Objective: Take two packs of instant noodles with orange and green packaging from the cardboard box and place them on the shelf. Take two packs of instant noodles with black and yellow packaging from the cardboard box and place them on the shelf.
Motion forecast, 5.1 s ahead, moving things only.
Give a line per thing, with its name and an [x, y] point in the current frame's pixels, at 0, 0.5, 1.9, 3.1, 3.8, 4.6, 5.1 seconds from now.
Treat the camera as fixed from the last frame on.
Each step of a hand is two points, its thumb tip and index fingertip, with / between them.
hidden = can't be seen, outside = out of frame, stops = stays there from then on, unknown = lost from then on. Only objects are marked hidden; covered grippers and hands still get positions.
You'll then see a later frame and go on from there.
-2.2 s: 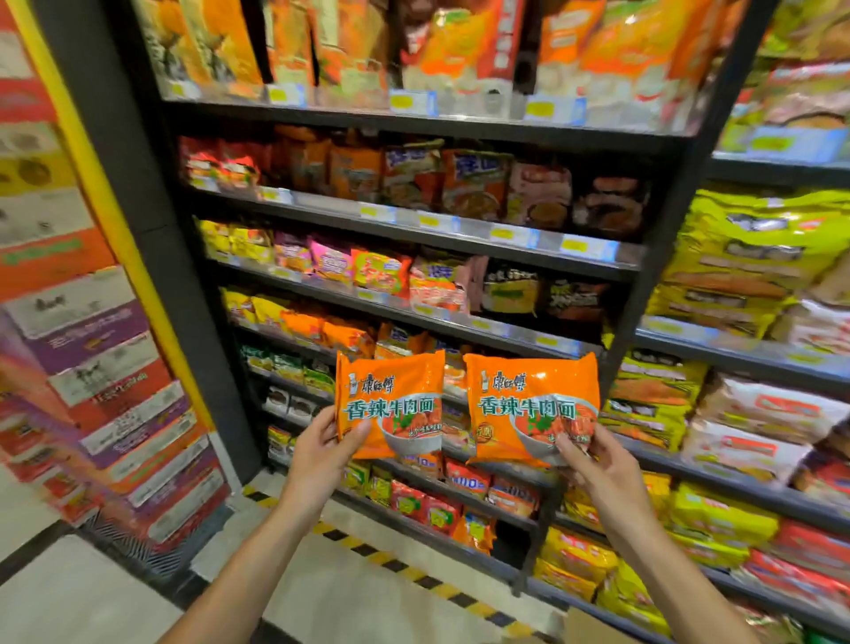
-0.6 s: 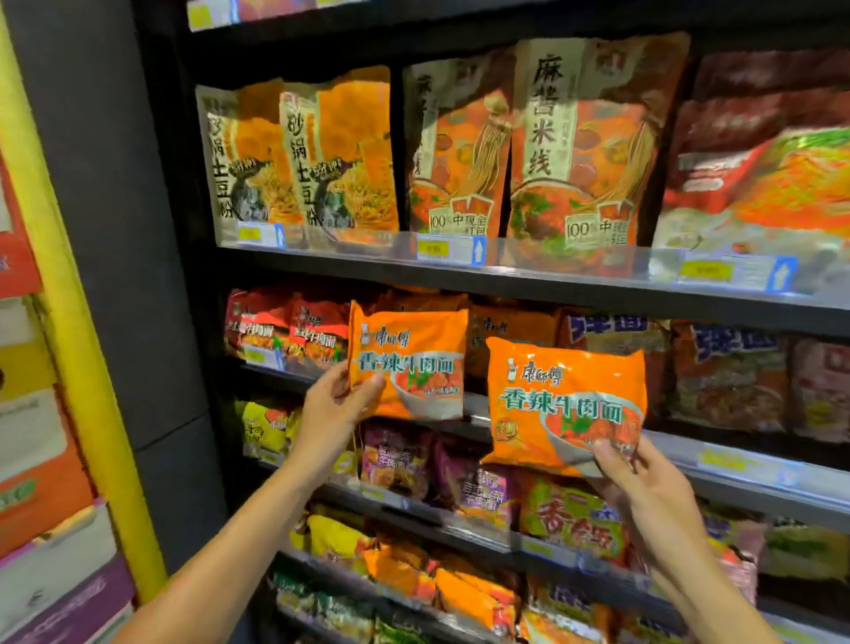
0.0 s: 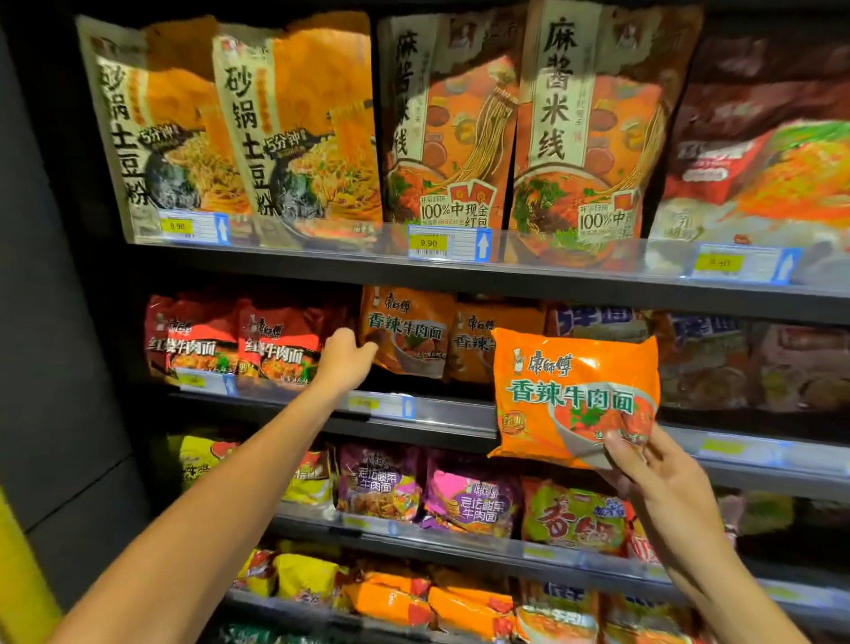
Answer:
orange spicy beef noodle pack: [575, 398] [553, 351] [487, 352] hidden hidden hidden hidden
left hand: [371, 344]/[359, 356] [390, 359]/[364, 350] [519, 444]/[517, 399] unknown
right hand: [608, 434]/[602, 408] [579, 372]/[576, 353] [620, 457]/[644, 408] unknown

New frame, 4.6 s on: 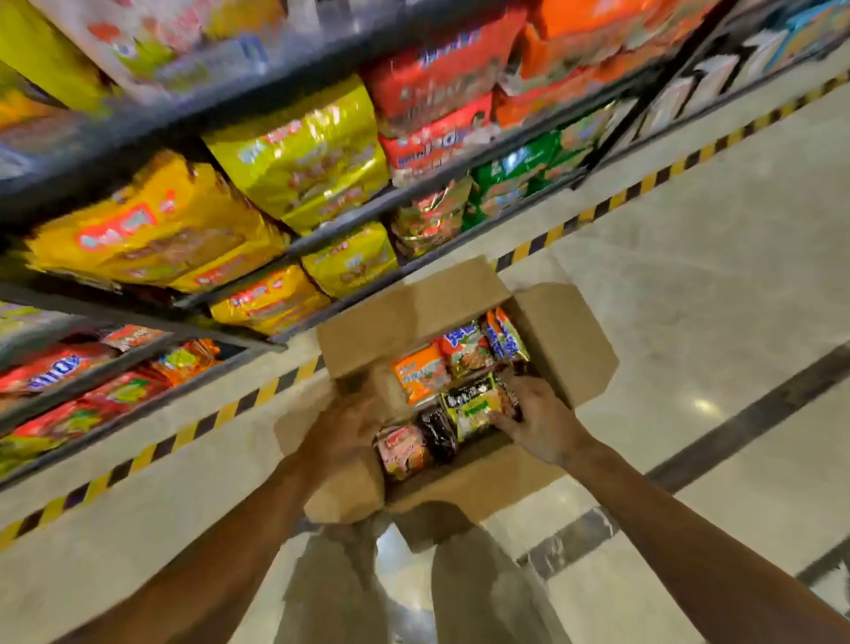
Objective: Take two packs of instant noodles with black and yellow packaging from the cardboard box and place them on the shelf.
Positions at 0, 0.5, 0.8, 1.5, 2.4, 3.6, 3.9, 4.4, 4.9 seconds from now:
orange spicy beef noodle pack: [422, 373] [422, 373] [422, 373] [403, 389] [383, 403] [262, 369] [1, 342] hidden hidden
orange spicy beef noodle pack: hidden hidden hidden [422, 365] [414, 369] [396, 361] [275, 331] hidden hidden
left hand: [378, 425]/[375, 411] [401, 404]/[401, 402] [415, 388]/[396, 385] [401, 395]/[397, 393] [382, 414]/[376, 410] [249, 385]/[249, 377] outside unknown
right hand: [490, 412]/[504, 372] [468, 418]/[472, 391] [463, 429]/[462, 405] [448, 411]/[449, 396] [422, 374]/[424, 377] [408, 372]/[439, 374] [297, 369]/[375, 358] unknown

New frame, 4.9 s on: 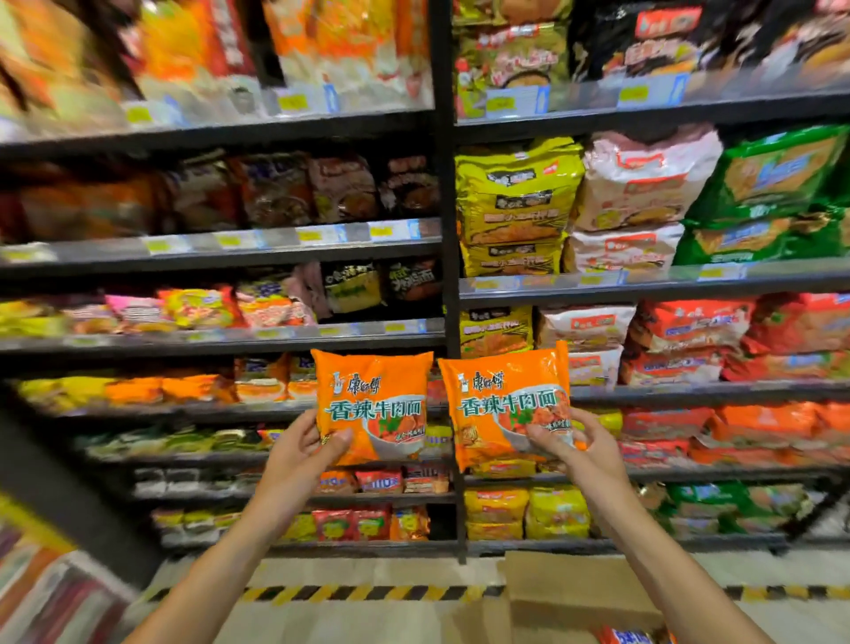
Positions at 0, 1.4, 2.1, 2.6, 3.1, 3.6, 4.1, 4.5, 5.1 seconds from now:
orange spicy beef noodle pack: [372, 406] [20, 273] outside [45, 212] outside outside outside outside hidden
orange spicy beef noodle pack: [507, 406] [146, 267] [82, 231] [66, 222] [72, 198] [91, 209] [89, 210] [89, 210] hidden
left hand: [353, 433]/[345, 409] outside outside [12, 221]/outside outside [16, 246]/[40, 228] [17, 252]/[36, 234] [52, 270]/[76, 248] [238, 400]/[272, 371]
right hand: [533, 428]/[554, 405] [134, 285]/[185, 273] [75, 246]/[113, 237] [61, 239]/[94, 226] [66, 205]/[98, 197] [85, 228]/[127, 235] [94, 229]/[151, 224] [111, 254]/[141, 226] [295, 448]/[349, 421]

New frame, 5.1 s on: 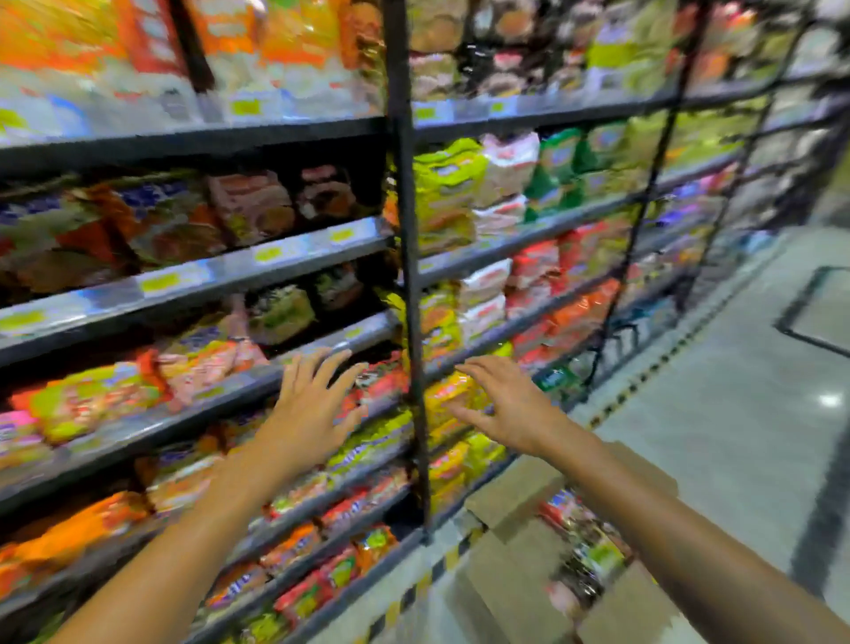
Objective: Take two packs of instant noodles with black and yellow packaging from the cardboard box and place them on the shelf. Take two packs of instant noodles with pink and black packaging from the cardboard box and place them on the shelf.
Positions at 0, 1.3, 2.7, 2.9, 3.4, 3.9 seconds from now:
orange and green noodle pack with blue lettering: hidden [591, 494] [591, 494] [591, 494] [593, 493] [609, 480]
left hand: [364, 409]/[359, 377] [626, 420]/[616, 399] [583, 518]/[572, 512] [585, 525]/[574, 520] [585, 539]/[575, 535] [589, 524]/[583, 517]
right hand: [453, 413]/[463, 379] [703, 425]/[705, 414] [602, 508]/[608, 497] [598, 510]/[607, 501] [613, 508]/[606, 498] [634, 489]/[625, 479]

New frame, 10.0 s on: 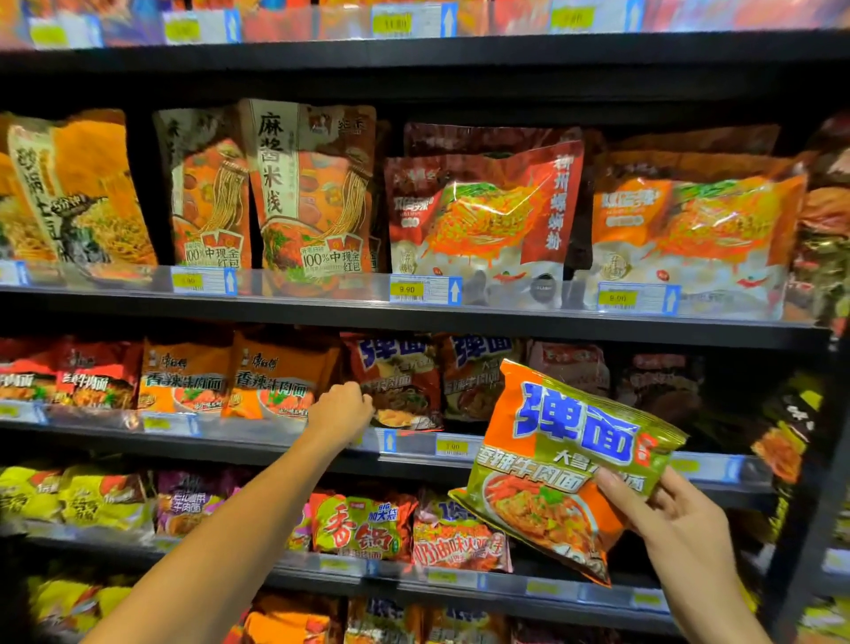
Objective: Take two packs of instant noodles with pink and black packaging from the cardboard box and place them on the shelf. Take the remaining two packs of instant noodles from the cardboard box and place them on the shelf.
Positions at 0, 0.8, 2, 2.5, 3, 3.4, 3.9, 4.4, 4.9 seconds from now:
orange and green noodle pack with blue lettering: [563, 465] [500, 403] [477, 380] [477, 380] [477, 380] [477, 380] hidden hidden hidden
left hand: [364, 393]/[353, 402] [413, 427]/[403, 416] [415, 425]/[401, 404] [418, 437]/[408, 403] [544, 526]/[544, 464] outside unknown
right hand: [600, 482]/[609, 459] [531, 386]/[532, 383] [448, 426]/[457, 409] [473, 444]/[473, 411] [618, 576]/[616, 499] outside unknown

